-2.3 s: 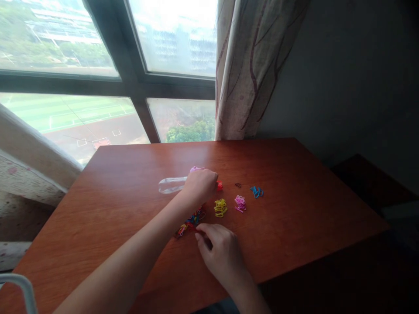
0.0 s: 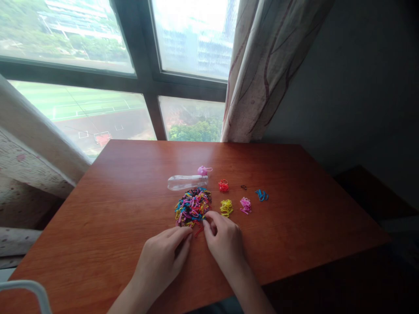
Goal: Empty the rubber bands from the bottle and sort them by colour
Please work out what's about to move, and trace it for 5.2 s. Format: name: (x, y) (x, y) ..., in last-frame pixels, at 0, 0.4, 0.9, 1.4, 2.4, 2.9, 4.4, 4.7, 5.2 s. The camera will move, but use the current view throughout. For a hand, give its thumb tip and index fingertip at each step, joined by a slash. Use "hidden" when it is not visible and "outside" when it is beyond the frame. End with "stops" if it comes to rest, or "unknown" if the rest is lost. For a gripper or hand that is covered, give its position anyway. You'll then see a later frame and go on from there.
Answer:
pink rubber band: hidden hidden hidden hidden (204, 219) (208, 219) (243, 208) hidden hidden
right hand: (208, 222)/(204, 220) (209, 223)/(206, 220) (208, 225)/(205, 221) (207, 223)/(204, 222) (209, 221)/(206, 222) (213, 222)/(209, 225) (243, 215)/(240, 214) (218, 226)/(213, 227) (214, 227)/(209, 227)

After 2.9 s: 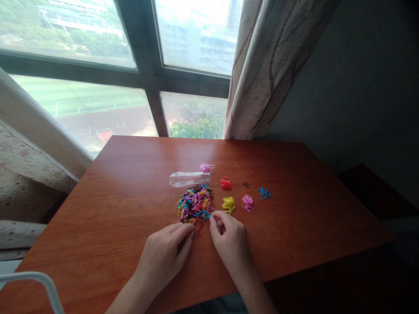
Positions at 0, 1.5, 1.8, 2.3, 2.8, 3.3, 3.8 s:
pink rubber band: (210, 215) (245, 206) hidden hidden hidden hidden hidden
red rubber band: (199, 227) (199, 227) (198, 227) (195, 227) (212, 192) (227, 177) hidden
left hand: (190, 235)/(195, 233) (191, 235)/(194, 234) (195, 237)/(195, 233) (189, 233)/(193, 233) (209, 193)/(209, 194) (224, 176)/(222, 179) (215, 188)/(212, 190)
right hand: (215, 219)/(211, 222) (245, 213)/(241, 211) (220, 223)/(214, 224) (216, 223)/(210, 223) (214, 224)/(209, 225) stops

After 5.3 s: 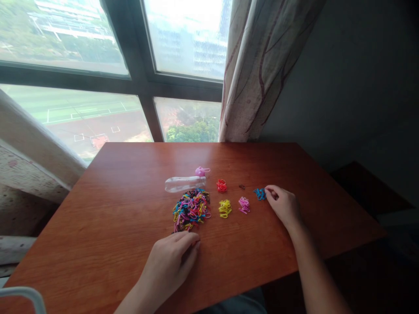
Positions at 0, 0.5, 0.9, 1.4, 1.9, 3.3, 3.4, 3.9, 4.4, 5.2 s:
pink rubber band: hidden hidden hidden hidden (192, 227) (192, 234) (192, 232) (199, 237) (244, 210) hidden
left hand: (195, 244)/(198, 247) (195, 245)/(199, 246) (189, 241)/(193, 239) (184, 237)/(185, 233) (188, 234)/(188, 232) (186, 236)/(190, 232) (187, 237)/(190, 233) (191, 242)/(196, 239) (191, 242)/(195, 241) (189, 240)/(194, 236)
right hand: (268, 191)/(265, 191) (264, 191)/(260, 190) (231, 218)/(225, 217) (213, 229)/(208, 231) (213, 230)/(207, 231) (208, 232)/(205, 234) (209, 232)/(205, 232) (204, 239)/(199, 240) (248, 215)/(246, 215) (244, 216)/(241, 212)

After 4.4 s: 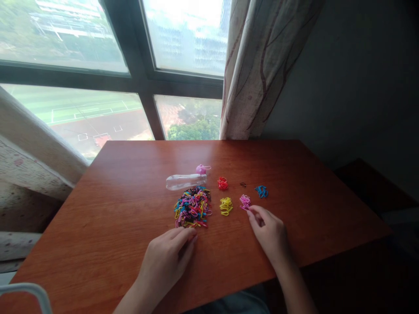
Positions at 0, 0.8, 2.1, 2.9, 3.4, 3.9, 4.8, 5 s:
red rubber band: (201, 225) (201, 225) (214, 193) (223, 179) hidden hidden hidden hidden
left hand: (192, 239)/(196, 238) (190, 237)/(195, 233) (209, 196)/(207, 198) (219, 180)/(217, 182) (194, 226)/(197, 227) (186, 239)/(189, 235) stops
right hand: (249, 213)/(247, 212) (245, 213)/(242, 209) (225, 226)/(220, 228) (225, 226)/(219, 227) (222, 228)/(218, 230) (212, 225)/(207, 224) (207, 225)/(203, 227) (207, 225)/(204, 228)

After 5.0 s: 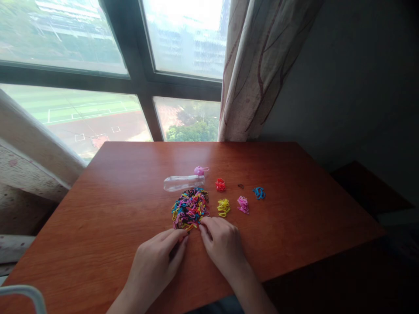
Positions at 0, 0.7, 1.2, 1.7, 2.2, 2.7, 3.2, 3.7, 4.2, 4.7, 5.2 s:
blue rubber band: hidden (199, 223) (201, 225) (262, 195) (260, 197) hidden hidden hidden hidden hidden hidden
red rubber band: hidden hidden hidden hidden hidden hidden (199, 220) (202, 216) (222, 180) hidden hidden
left hand: (185, 240)/(187, 237) (184, 241)/(187, 239) (184, 242)/(187, 239) (184, 241)/(188, 239) (185, 241)/(187, 239) (185, 239)/(189, 236) (195, 226)/(196, 228) (199, 222)/(199, 224) (218, 181)/(216, 183) (208, 188)/(207, 191) (189, 237)/(195, 237)
right hand: (204, 226)/(202, 230) (204, 224)/(201, 228) (210, 226)/(206, 229) (266, 195)/(266, 196) (263, 197)/(262, 198) (218, 228)/(213, 231) stops

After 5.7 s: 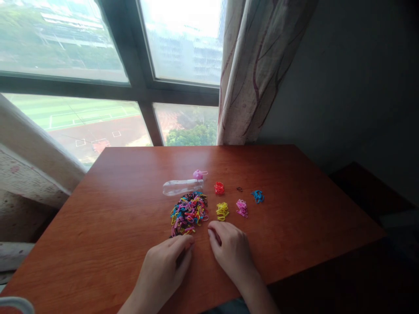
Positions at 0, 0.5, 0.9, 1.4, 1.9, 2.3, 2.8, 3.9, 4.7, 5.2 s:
pink rubber band: hidden (206, 218) (204, 224) (212, 225) (244, 212) (244, 211) hidden hidden hidden hidden
yellow rubber band: hidden hidden hidden hidden hidden hidden (189, 230) (219, 213) hidden hidden
left hand: (186, 247)/(193, 246) (187, 246)/(194, 245) (187, 247)/(195, 246) (188, 248)/(194, 247) (188, 247)/(194, 247) (188, 247)/(195, 246) (183, 238)/(187, 234) (213, 217)/(214, 221) (174, 232)/(177, 226) (176, 237)/(181, 230)
right hand: (214, 231)/(209, 233) (211, 222)/(207, 220) (210, 226)/(207, 229) (220, 228)/(216, 229) (248, 212)/(247, 213) (247, 214)/(247, 212) (217, 231)/(213, 234) (220, 237)/(216, 244) (216, 235)/(210, 222) (202, 237)/(194, 227)

